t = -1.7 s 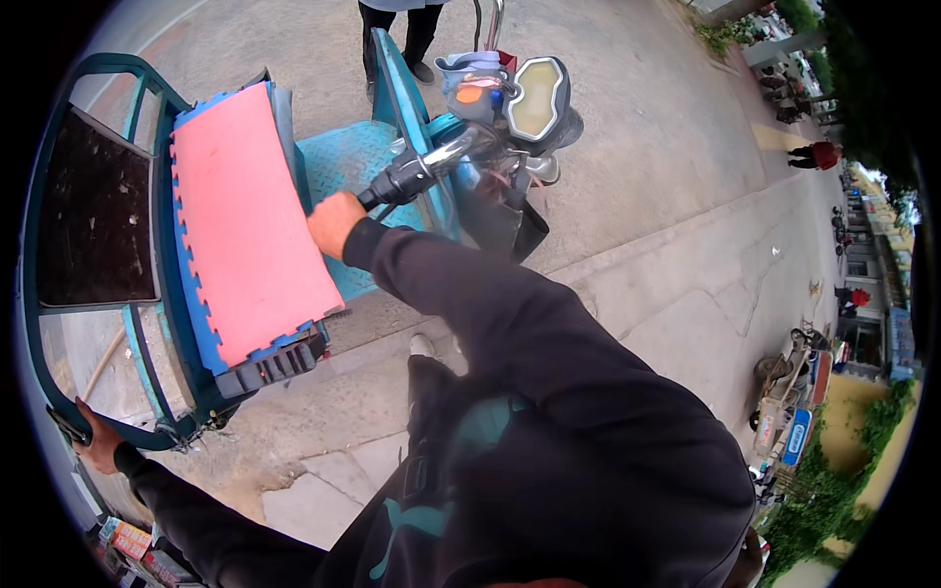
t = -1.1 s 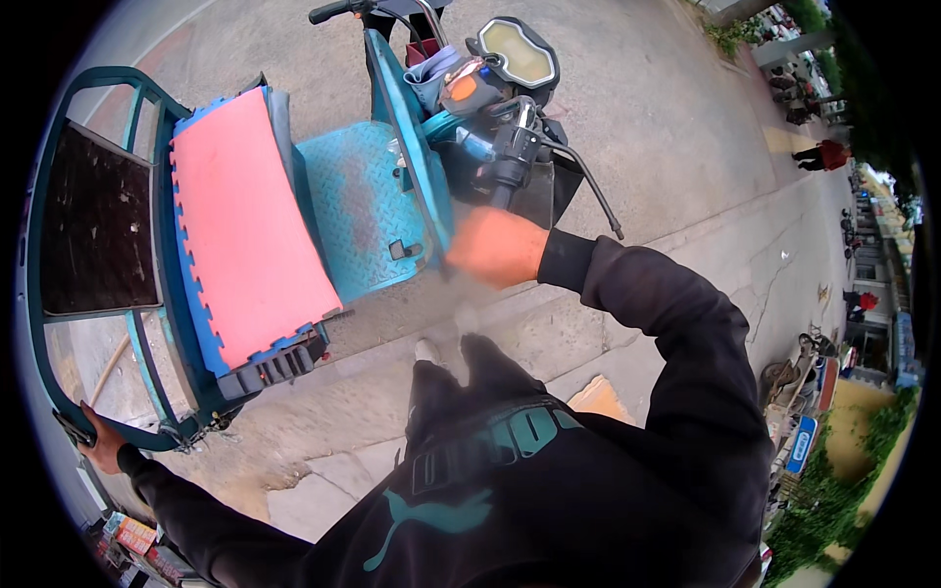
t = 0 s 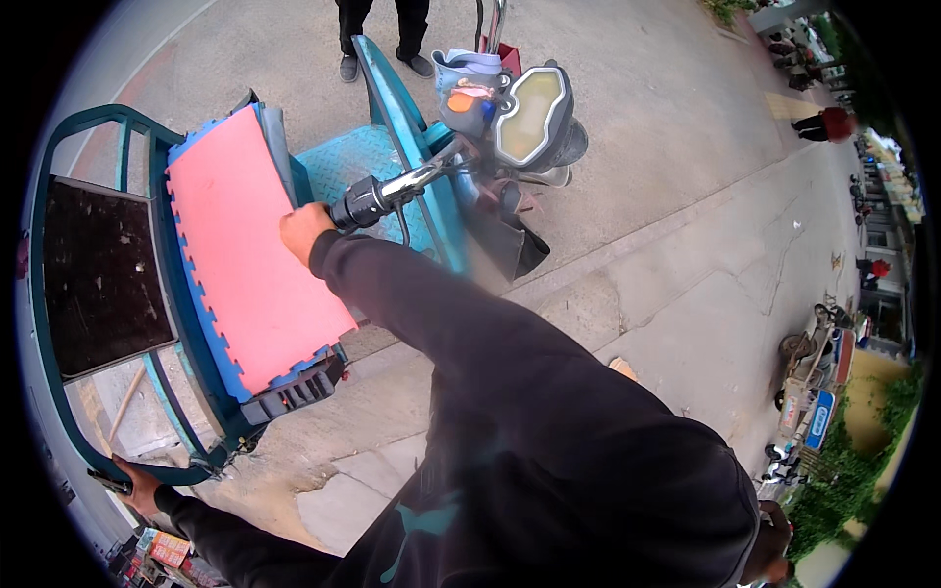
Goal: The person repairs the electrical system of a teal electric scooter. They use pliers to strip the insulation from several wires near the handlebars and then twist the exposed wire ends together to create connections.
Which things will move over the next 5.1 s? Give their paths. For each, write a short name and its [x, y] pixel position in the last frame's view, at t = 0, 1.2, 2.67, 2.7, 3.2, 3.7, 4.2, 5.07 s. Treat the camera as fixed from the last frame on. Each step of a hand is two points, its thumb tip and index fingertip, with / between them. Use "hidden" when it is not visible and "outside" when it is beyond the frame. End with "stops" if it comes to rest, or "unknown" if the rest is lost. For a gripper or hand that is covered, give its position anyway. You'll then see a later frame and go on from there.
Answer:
scooter handlebar with dashboard: [493, 115] [464, 130] [477, 121] [478, 122] [498, 105] [487, 71] [496, 68] [494, 74]
right hand: [299, 234]/[299, 225] [324, 230]/[312, 210] [310, 252]/[296, 230] [309, 254]/[294, 231] [326, 267]/[337, 267] [555, 257]/[564, 251] [556, 208]/[527, 194] [549, 209]/[524, 202]

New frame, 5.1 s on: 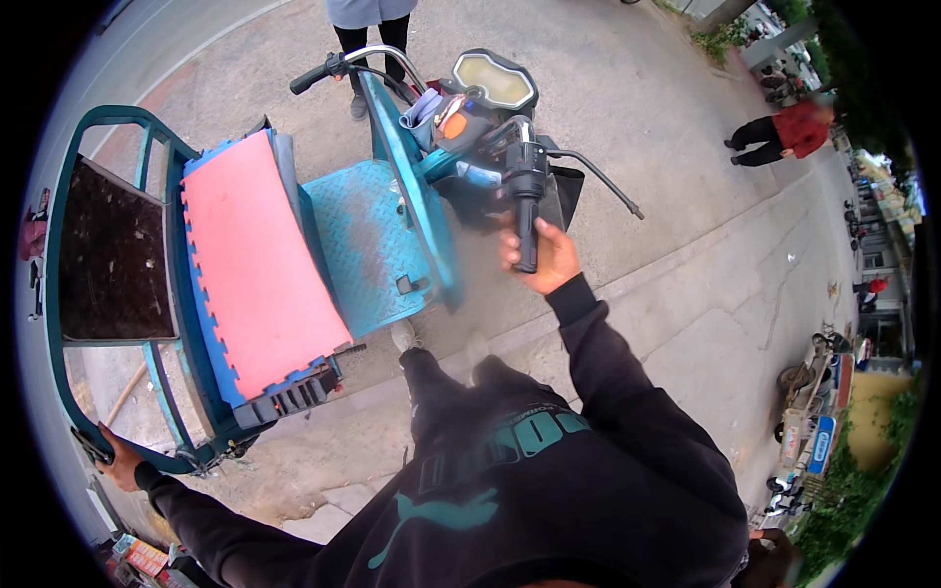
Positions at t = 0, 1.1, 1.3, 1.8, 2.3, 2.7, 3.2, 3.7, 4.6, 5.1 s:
scooter handlebar with dashboard: [473, 109] [467, 99] [455, 117] [451, 114] [461, 101] [441, 96] [458, 103] [467, 114] [478, 123] [472, 121]
pliers and screwdriver: [91, 447] [93, 433] [94, 430] [106, 453] hidden hidden hidden [108, 464] [97, 451] [98, 456]
right hand: [523, 228]/[501, 222] [489, 228]/[491, 227] [536, 225]/[516, 206] [519, 217]/[523, 221] [511, 222]/[538, 226] [381, 165]/[414, 109] [521, 215]/[513, 228] [418, 252]/[417, 263] [417, 251]/[421, 257] [423, 246]/[420, 251]

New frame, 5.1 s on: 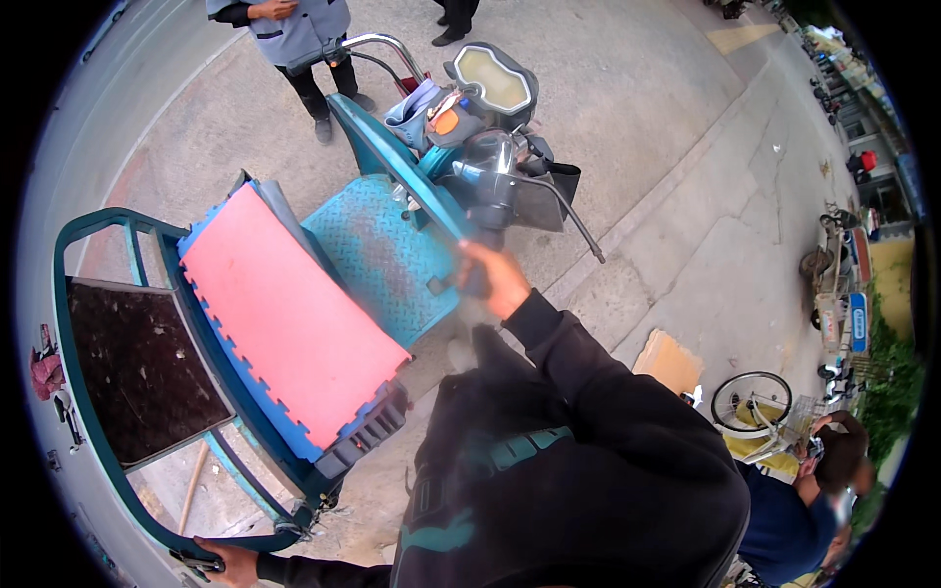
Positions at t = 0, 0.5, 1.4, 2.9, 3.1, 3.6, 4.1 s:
scooter handlebar with dashboard: [468, 109] [479, 123] [482, 133] [488, 132] [488, 132] [488, 132] [473, 133]
key with pink ribbon and orange tag: [447, 113] [447, 113] [447, 113] [464, 122] [462, 125] [459, 129] [453, 128]
right hand: [463, 242]/[459, 247] [387, 256]/[383, 269] [341, 274]/[342, 268] [489, 130]/[497, 116] [490, 129]/[491, 118] [484, 126]/[497, 123] [344, 312]/[330, 277]

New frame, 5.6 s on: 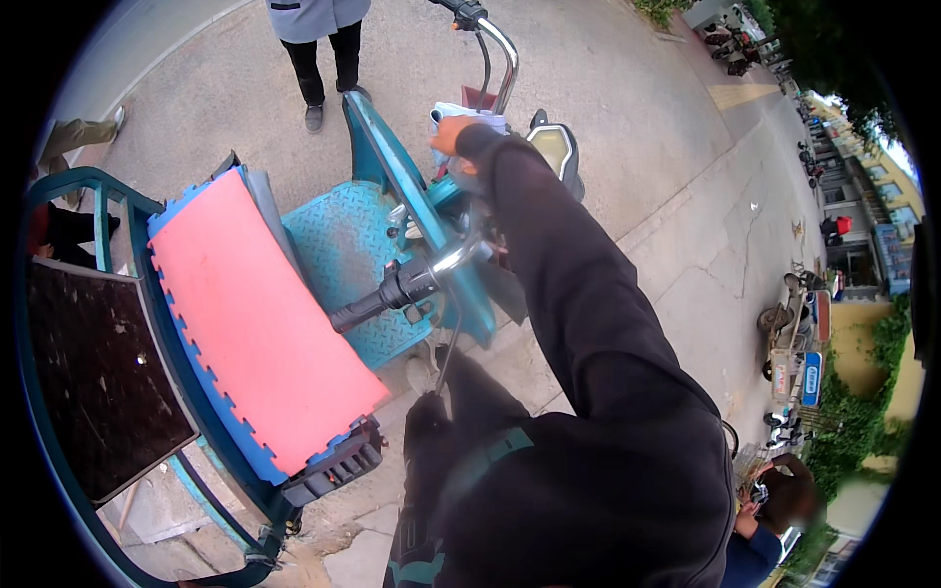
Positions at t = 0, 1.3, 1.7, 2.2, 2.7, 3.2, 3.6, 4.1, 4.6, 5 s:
scooter handlebar with dashboard: [507, 159] [509, 180] [496, 177] [506, 174] [498, 171] stops
pliers and screwdriver: hidden [171, 585] outside [177, 586] [170, 583] [421, 447] [622, 374] [703, 296] [703, 212] [684, 212]
left hand: outside [168, 564]/[170, 585] [167, 568]/[171, 585] [179, 581]/outside [173, 578]/[177, 586] [395, 458]/[414, 441] [635, 357]/[630, 362] [728, 335]/[710, 300] [720, 241]/[696, 219] [609, 166]/[594, 156]
right hand: [421, 151]/[437, 144] [339, 307]/[339, 300] [325, 305]/[328, 302] [346, 304]/[346, 297] [352, 388]/[331, 337] [503, 476]/[478, 399] [626, 418]/[622, 348] [668, 336]/[663, 310] [694, 234]/[688, 234] [682, 213]/[680, 215]

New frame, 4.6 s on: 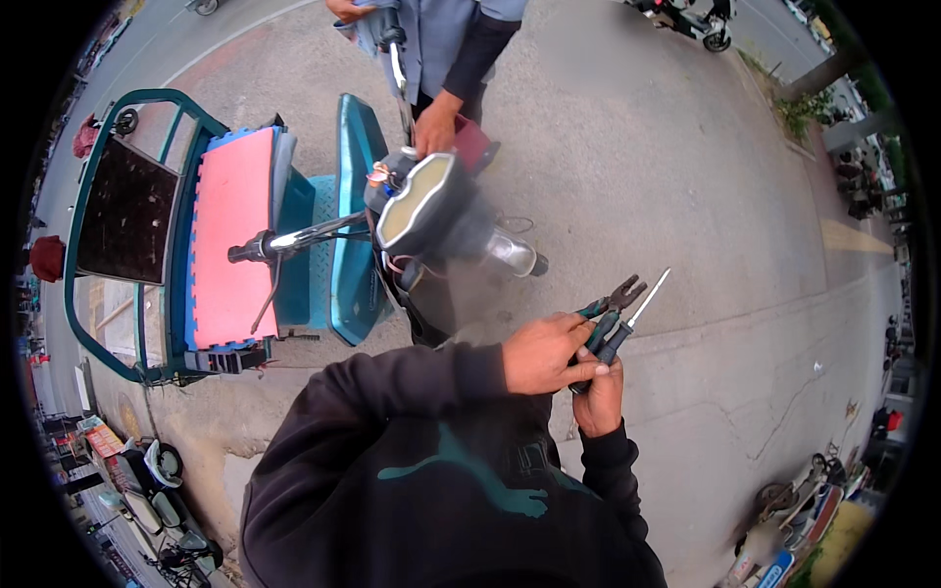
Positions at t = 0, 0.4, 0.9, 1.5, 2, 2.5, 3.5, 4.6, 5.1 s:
scooter handlebar with dashboard: [397, 191] [397, 191] [408, 185] [410, 182] [406, 176] [410, 119] [385, 159] [411, 202] [411, 202]
pliers and screwdriver: [612, 323] [661, 330] [697, 239] [685, 158] [618, 98] [531, 81] [453, 73] [426, 79] [436, 81]
key with pink ribbon and orange tag: [381, 178] [381, 178] [381, 178] [381, 178] [381, 178] [381, 178] [381, 178] [381, 178] [396, 204]
left hand: [603, 372]/[594, 327] [518, 221]/[500, 204] [438, 190]/[405, 182] [441, 192]/[419, 189] [443, 176]/[431, 187] [445, 90]/[415, 102] [427, 81]/[396, 76] [394, 153]/[380, 172] [415, 212]/[425, 222]
right hand: [586, 347]/[581, 344] [656, 330]/[653, 332] [693, 242]/[692, 246] [683, 165]/[683, 169] [630, 108]/[630, 109] [549, 79]/[550, 78] [466, 65]/[467, 64] [439, 69]/[441, 68] [447, 72]/[449, 69]

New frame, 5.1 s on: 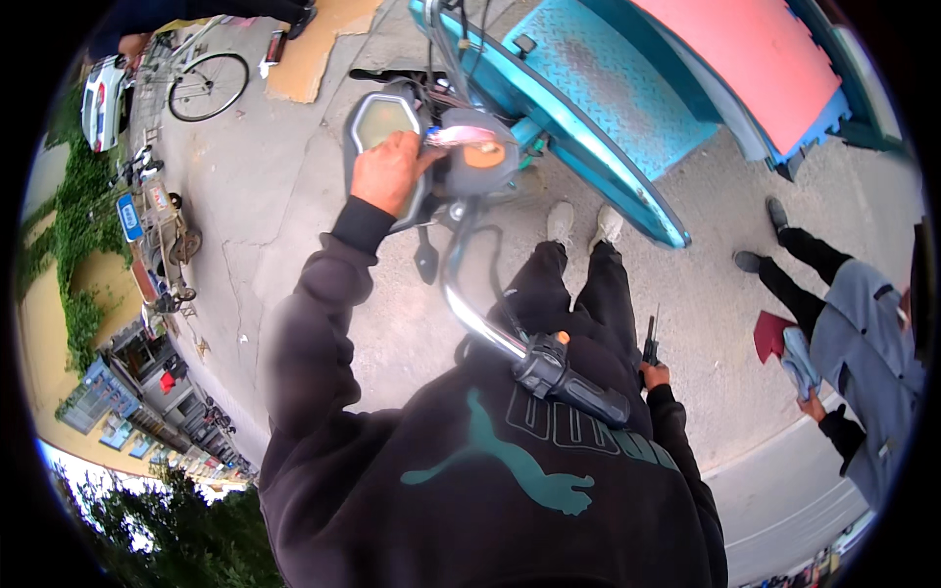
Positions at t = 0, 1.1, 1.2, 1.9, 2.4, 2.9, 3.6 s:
scooter handlebar with dashboard: [438, 153] [438, 153] [442, 165] [430, 174] [445, 189] [432, 195] [421, 188]
pliers and screwdriver: [650, 344] [619, 355] [620, 356] [615, 366] [630, 352] [636, 304] [594, 235]
key with pink ribbon and orange tag: [463, 141] [467, 164] stops
left hand: [439, 153]/[409, 152] [480, 9]/outside outside outside [554, 4]/outside [432, 307]/[446, 290] [356, 337]/[353, 276]
right hand: [640, 363]/[641, 368] [607, 366]/[607, 369] [606, 368]/[605, 370] [599, 373]/[597, 378] [615, 365]/[616, 369] [627, 324]/[634, 330] [587, 245]/[591, 240]

